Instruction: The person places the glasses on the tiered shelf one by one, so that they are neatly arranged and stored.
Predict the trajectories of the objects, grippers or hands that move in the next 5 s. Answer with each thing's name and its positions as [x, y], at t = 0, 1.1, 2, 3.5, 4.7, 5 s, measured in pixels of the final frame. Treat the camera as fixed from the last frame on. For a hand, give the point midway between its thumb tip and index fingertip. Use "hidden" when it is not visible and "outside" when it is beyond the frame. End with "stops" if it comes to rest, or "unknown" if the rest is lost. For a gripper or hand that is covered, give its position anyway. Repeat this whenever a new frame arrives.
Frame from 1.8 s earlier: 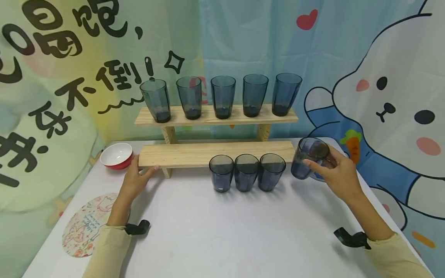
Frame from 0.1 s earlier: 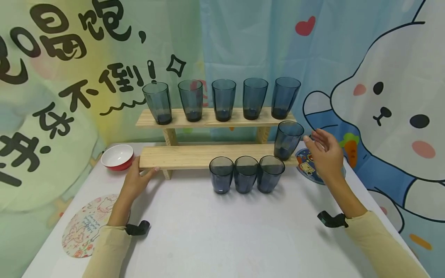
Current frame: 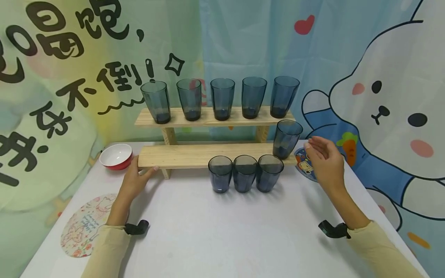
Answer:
blue translucent glass: [268, 173] [268, 173] [275, 147] [252, 137] stops
right hand: [309, 141] [273, 167] [278, 142] [257, 131] [250, 164] [249, 165]

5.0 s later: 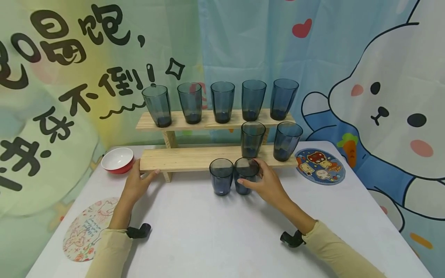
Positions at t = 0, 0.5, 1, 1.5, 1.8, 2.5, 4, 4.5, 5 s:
blue translucent glass: [245, 176] [246, 176] [247, 177] [256, 158] [244, 136] [216, 139] stops
right hand: [250, 167] [250, 167] [251, 167] [259, 149] [248, 128] [222, 130] [234, 160] [229, 171] [226, 171]

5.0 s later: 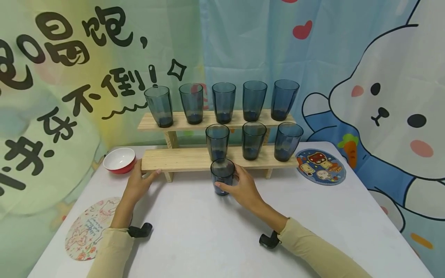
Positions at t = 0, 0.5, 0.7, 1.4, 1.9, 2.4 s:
blue translucent glass: [222, 177] [221, 179] [216, 180] [184, 158] [177, 145] [176, 145]
right hand: [227, 171] [225, 172] [220, 173] [188, 153] [184, 138] [183, 137]

